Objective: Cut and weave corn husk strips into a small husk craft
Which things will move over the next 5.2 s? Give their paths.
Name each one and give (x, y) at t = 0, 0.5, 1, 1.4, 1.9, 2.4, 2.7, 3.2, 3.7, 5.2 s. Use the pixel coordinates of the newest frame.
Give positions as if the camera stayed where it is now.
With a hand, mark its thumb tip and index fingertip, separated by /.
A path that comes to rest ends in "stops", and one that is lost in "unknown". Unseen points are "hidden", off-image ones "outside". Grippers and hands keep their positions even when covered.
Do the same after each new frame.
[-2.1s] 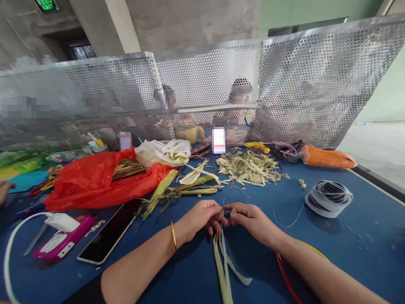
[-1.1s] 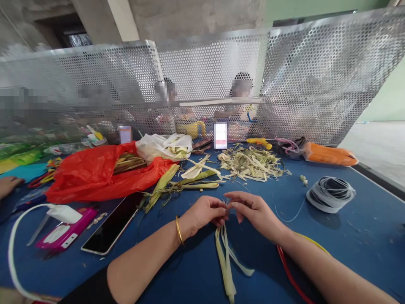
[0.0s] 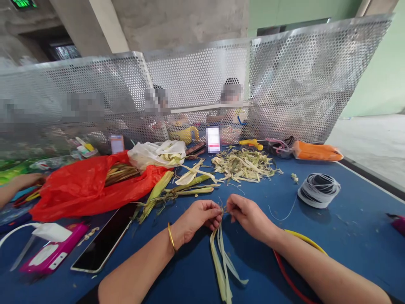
bunch of pale corn husk strips: (220, 252) (218, 244) (220, 250) (223, 248) (222, 249) (228, 253) (222, 256) (215, 254) (212, 250) (210, 234)
left hand: (226, 211)/(219, 215) (226, 211)/(221, 214) (226, 209)/(221, 214) (226, 209)/(221, 212) (224, 216)/(221, 212) (227, 221)/(224, 218) (227, 220)/(225, 217) (221, 214)/(224, 212) (221, 208)/(223, 211) (213, 206)/(212, 213)
right hand: (234, 212)/(230, 214) (227, 210)/(223, 217) (227, 212)/(221, 217) (225, 209)/(227, 217) (226, 207)/(226, 209) (222, 212)/(222, 200) (226, 217)/(223, 207) (226, 217)/(226, 208) (222, 215)/(221, 211) (224, 206)/(224, 217)

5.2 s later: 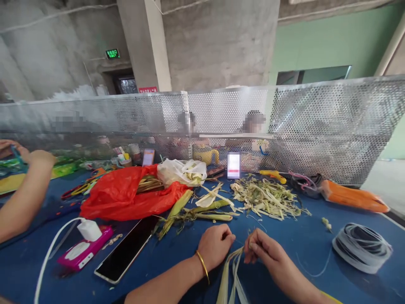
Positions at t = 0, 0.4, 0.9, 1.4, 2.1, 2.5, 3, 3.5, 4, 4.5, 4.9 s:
bunch of pale corn husk strips: (232, 272) (241, 282) (235, 287) (239, 284) (246, 295) (249, 299) (248, 296) (249, 298) (248, 299) (250, 298) (245, 299)
left hand: (234, 238)/(233, 246) (242, 232)/(237, 241) (245, 235)/(239, 245) (249, 250)/(246, 250) (253, 246)/(246, 252) (253, 246)/(246, 251) (253, 246)/(244, 249) (252, 247)/(245, 249) (250, 251)/(244, 250) (251, 256)/(244, 252) (255, 263)/(247, 257)
right hand: (250, 241)/(248, 254) (250, 240)/(252, 253) (249, 244)/(252, 256) (244, 244)/(250, 256) (250, 251)/(243, 245) (250, 250)/(249, 255) (250, 253)/(251, 258) (248, 250)/(251, 258) (250, 258)/(252, 263) (250, 254)/(252, 260) (248, 261)/(237, 247)

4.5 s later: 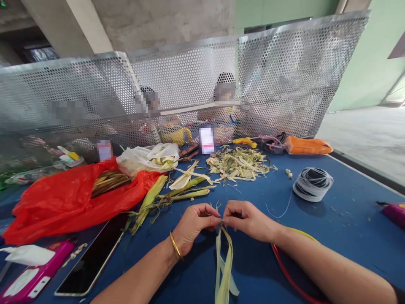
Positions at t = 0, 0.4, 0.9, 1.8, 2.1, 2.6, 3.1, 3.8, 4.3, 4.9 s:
bunch of pale corn husk strips: (226, 255) (221, 258) (209, 252) (207, 249) (215, 247) (213, 242) (216, 247) (218, 256) (218, 240) (201, 247)
left hand: (224, 220)/(219, 218) (227, 226)/(221, 222) (223, 221)/(220, 219) (218, 211)/(220, 213) (220, 212)/(220, 215) (207, 209)/(209, 214) (213, 203)/(211, 207) (214, 208)/(215, 211) (237, 210)/(234, 215) (224, 203)/(218, 210)
right hand: (224, 219)/(227, 223) (223, 226)/(212, 216) (223, 220)/(218, 216) (223, 216)/(217, 216) (224, 212)/(224, 218) (223, 206)/(226, 214) (217, 209)/(225, 217) (217, 220)/(227, 226) (230, 202)/(231, 208) (223, 214)/(226, 216)

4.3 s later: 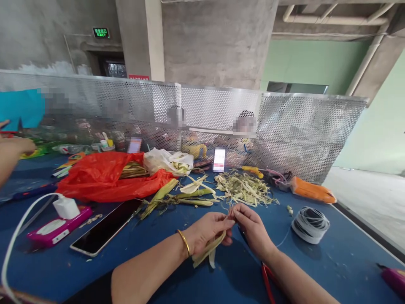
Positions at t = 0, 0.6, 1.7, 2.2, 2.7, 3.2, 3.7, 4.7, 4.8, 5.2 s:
bunch of pale corn husk strips: (216, 241) (200, 245) (193, 225) (191, 227) (203, 199) (204, 199) (202, 198) (195, 231) (197, 233) (203, 235)
scissors with red and yellow handles: (266, 272) (266, 272) (268, 267) (263, 272) (236, 268) (229, 263) (222, 261) (239, 248) stops
left hand: (238, 219)/(233, 226) (228, 211)/(220, 218) (218, 199)/(209, 201) (215, 198)/(212, 199) (212, 198)/(213, 200) (212, 197)/(213, 201) (211, 197)/(212, 201) (216, 200)/(204, 202) (218, 202)/(206, 204) (221, 204)/(216, 208)
right hand: (233, 211)/(232, 218) (225, 220)/(227, 224) (288, 287)/(267, 258) (260, 271)/(246, 257) (253, 232)/(216, 251) (242, 230)/(210, 243) (238, 230)/(206, 241) (244, 247)/(242, 237) (242, 242)/(241, 240) (226, 205)/(225, 214)

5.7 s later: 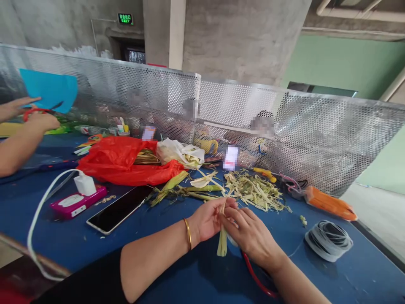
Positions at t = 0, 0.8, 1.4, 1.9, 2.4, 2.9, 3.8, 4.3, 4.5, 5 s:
bunch of pale corn husk strips: (223, 230) (250, 203) (244, 205) (238, 210) (239, 220) (249, 236) (246, 219) (235, 226) (236, 215) (234, 216)
left hand: (229, 200)/(233, 201) (240, 219)/(240, 211) (239, 213)/(240, 223) (237, 210)/(234, 221) (237, 218)/(236, 227) (241, 234)/(251, 243) (247, 221)/(244, 232) (235, 205)/(236, 215) (234, 201)/(232, 211) (237, 202)/(234, 212)
right hand: (230, 223)/(220, 217) (246, 200)/(244, 206) (244, 199)/(242, 210) (236, 212)/(238, 220) (245, 210)/(236, 210) (244, 205)/(242, 211) (252, 207)/(248, 208) (242, 235)/(239, 247) (233, 241)/(234, 253) (247, 217)/(246, 207)

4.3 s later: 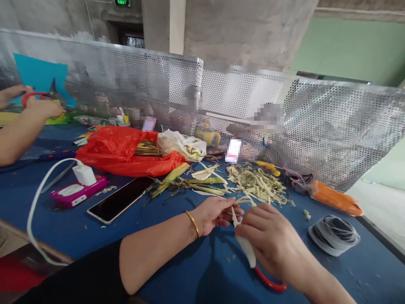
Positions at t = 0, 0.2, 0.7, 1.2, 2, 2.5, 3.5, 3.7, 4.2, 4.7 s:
bunch of pale corn husk strips: (238, 220) (239, 208) (237, 209) (245, 210) (237, 214) (243, 222) (232, 209) (226, 212) (232, 237) (231, 212)
left hand: (238, 198)/(239, 208) (237, 194)/(235, 204) (240, 195)/(237, 205) (244, 212)/(244, 212) (245, 199)/(237, 210) (256, 227)/(246, 232) (237, 201)/(237, 205) (239, 201)/(240, 205) (246, 231)/(247, 239) (240, 236)/(244, 244)
right hand: (246, 229)/(242, 241) (236, 234)/(236, 245) (251, 211)/(250, 200) (251, 212)/(253, 222) (240, 216)/(237, 216) (243, 200)/(241, 213) (248, 210)/(250, 222) (246, 214)/(243, 224) (237, 210)/(234, 209) (231, 212)/(232, 212)

